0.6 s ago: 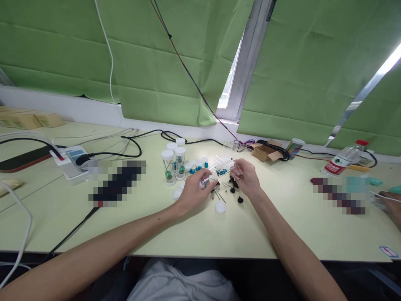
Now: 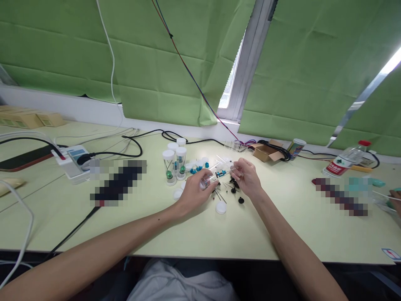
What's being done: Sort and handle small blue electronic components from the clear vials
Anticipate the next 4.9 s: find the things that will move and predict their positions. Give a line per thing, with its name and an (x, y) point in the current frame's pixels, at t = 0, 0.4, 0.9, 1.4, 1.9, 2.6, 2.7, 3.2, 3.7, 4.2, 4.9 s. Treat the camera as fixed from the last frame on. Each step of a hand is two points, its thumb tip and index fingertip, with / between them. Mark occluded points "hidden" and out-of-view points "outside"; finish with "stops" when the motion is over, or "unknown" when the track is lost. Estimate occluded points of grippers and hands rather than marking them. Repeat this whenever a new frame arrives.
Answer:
blue component with stem: (221, 173) (219, 175) (217, 176) (217, 176) (216, 175) (212, 176) (212, 176) (209, 178) (207, 181) stops
left hand: (217, 182)/(213, 177) (216, 182)/(212, 178) (214, 183)/(210, 180) (212, 184)/(210, 181) (213, 182)/(210, 181) (210, 184)/(208, 182) (209, 183)/(207, 182) (208, 183)/(206, 182) (207, 185)/(206, 182) (207, 185)/(206, 183) (211, 182)/(209, 182)
right hand: (232, 162)/(244, 170) (232, 161)/(243, 169) (230, 162)/(239, 170) (228, 162)/(238, 170) (236, 156)/(235, 161) (234, 158)/(227, 159) (233, 158)/(225, 159) (231, 159)/(216, 163) (227, 165)/(213, 166) (225, 167)/(216, 167) (226, 159)/(218, 168)

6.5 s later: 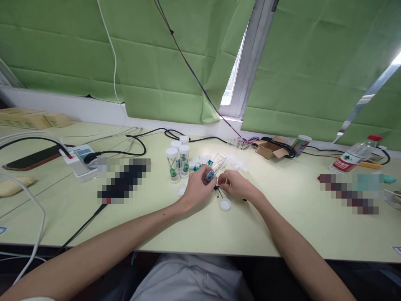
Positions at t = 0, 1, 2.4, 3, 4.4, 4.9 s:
white vial cap: (225, 204) (225, 204) (225, 204) (225, 204) (225, 162) (230, 159)
right hand: (222, 184)/(220, 187) (228, 163)/(227, 168) (236, 157)/(234, 161) (231, 158)/(229, 164) (223, 163)/(220, 164) (232, 154)/(234, 162)

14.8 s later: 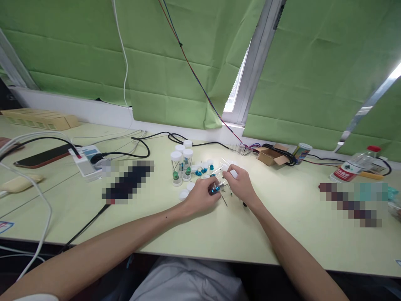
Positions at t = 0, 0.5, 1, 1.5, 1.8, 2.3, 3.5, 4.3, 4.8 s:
left hand: (217, 193)/(218, 193) (217, 193)/(217, 193) (217, 193)/(218, 193) (218, 191)/(218, 192) (217, 192)/(219, 192) (221, 191)/(220, 191) (226, 189)/(222, 187) stops

